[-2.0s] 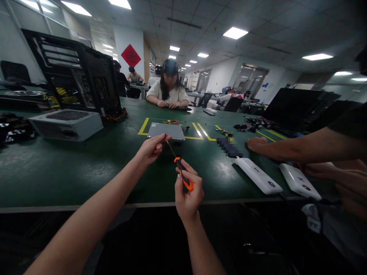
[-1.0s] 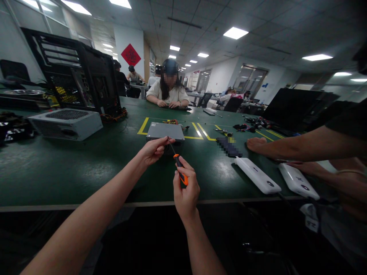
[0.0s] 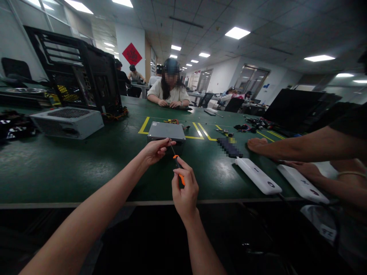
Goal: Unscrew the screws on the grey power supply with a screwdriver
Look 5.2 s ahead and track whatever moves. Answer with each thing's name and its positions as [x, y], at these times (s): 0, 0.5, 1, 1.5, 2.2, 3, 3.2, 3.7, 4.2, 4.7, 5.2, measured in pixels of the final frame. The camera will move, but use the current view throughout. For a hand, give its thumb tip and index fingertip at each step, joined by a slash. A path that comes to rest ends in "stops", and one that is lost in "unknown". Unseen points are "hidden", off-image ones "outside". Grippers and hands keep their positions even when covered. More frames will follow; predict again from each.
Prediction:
orange and black screwdriver: [178, 165] [178, 165] [180, 166] [190, 166] [190, 165] stops
left hand: [169, 139]/[169, 141] [168, 140]/[169, 141] [169, 140]/[174, 144] [174, 150]/[175, 147] [173, 148]/[175, 146] [169, 142]/[171, 136] [168, 141]/[170, 136] [165, 141]/[170, 137] stops
right hand: [177, 176]/[172, 172] [178, 176]/[170, 173] [179, 176]/[173, 173] [189, 175]/[185, 170] [189, 173]/[184, 169] [185, 168]/[184, 164] [186, 162]/[186, 160] [186, 165]/[186, 163] stops

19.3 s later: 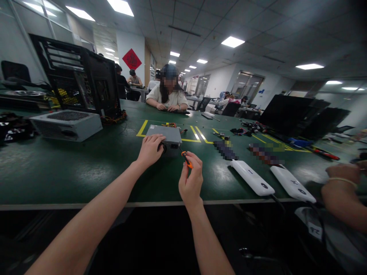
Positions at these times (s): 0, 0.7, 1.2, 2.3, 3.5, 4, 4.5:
right hand: [187, 166]/[185, 157] [184, 166]/[183, 159] [184, 166]/[183, 160] [182, 165]/[182, 160] stops

